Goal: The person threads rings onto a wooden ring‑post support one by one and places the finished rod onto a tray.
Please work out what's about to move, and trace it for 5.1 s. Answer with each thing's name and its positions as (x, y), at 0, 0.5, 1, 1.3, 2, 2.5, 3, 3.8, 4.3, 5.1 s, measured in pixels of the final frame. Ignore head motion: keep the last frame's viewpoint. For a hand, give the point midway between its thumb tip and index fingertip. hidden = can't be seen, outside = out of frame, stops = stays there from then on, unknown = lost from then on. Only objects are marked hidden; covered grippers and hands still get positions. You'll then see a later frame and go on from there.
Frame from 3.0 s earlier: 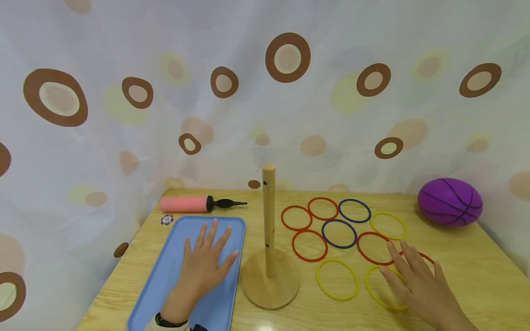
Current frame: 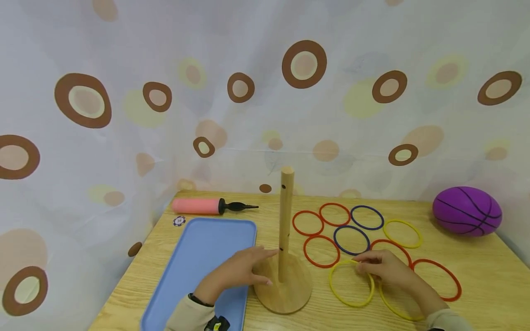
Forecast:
yellow plastic ring: (352, 283) (358, 256) (359, 214) (352, 184) (296, 184) (296, 226) (294, 263) (288, 278) stops
left hand: (282, 262) (274, 273) (275, 273) unknown
right hand: (357, 258) (368, 235) (374, 197) (367, 166) (315, 165) (313, 206) (309, 244) (307, 263) (313, 264) (336, 264)

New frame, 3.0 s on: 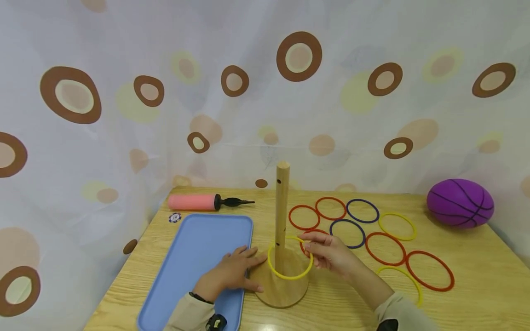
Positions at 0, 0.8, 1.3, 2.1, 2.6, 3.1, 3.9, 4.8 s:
yellow plastic ring: (291, 257) (284, 273) stops
yellow plastic ring: (398, 288) (398, 288) (398, 288) (398, 288) (398, 288) (397, 287) (390, 288) (367, 275)
right hand: (305, 239) (303, 258) (309, 259) (332, 258) (369, 268) (381, 280) (377, 293) (387, 264)

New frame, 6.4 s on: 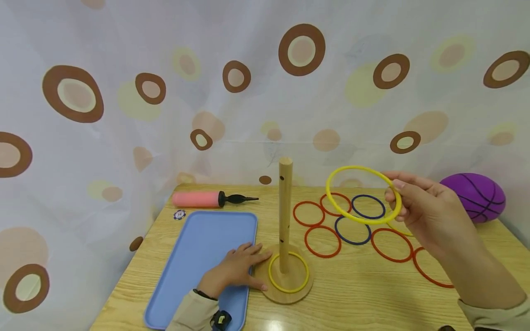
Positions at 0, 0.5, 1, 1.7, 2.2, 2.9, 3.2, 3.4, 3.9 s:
yellow plastic ring: (364, 195) (326, 172) (305, 178) (297, 225) (293, 255) (294, 271) stops
right hand: (389, 179) (354, 157) (331, 164) (318, 207) (311, 239) (312, 253) (317, 257) (323, 257) (357, 246)

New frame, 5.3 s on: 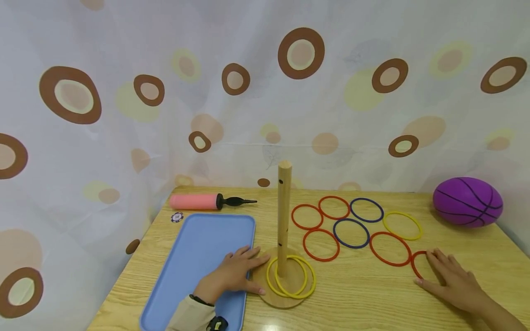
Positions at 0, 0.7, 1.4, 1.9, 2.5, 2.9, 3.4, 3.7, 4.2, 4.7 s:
red plastic ring: (436, 271) (435, 274) (419, 259) (390, 238) (369, 186) (331, 164) (297, 174) (298, 188) (295, 223) (296, 254)
right hand: (423, 258) (424, 262) (404, 251) (378, 235) (356, 188) (322, 166) (291, 176) (292, 189) (292, 219) (291, 246)

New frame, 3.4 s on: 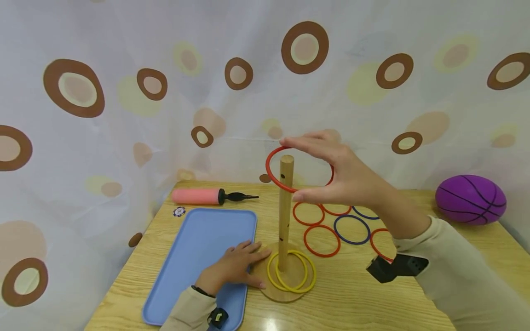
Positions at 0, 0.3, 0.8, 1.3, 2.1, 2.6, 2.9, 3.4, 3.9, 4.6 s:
red plastic ring: (300, 169) (301, 184) (297, 219) (297, 250) (295, 270) stops
right hand: (294, 171) (294, 184) (294, 215) (292, 242) (290, 263) (312, 249) (325, 241) stops

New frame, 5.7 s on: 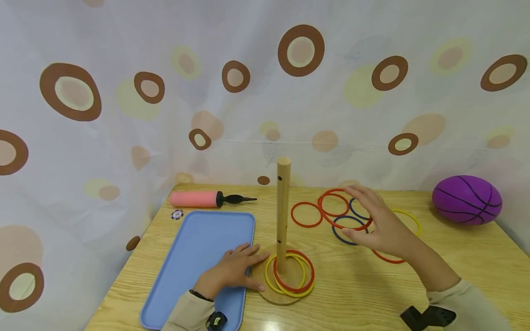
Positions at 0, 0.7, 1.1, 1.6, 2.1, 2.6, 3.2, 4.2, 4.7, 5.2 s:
red plastic ring: (345, 210) (346, 183) (332, 164) (301, 171) (297, 201) (293, 234) (292, 265) stops
right hand: (344, 207) (346, 181) (333, 162) (304, 167) (301, 197) (297, 228) (295, 253) (313, 247) (360, 225) (387, 228)

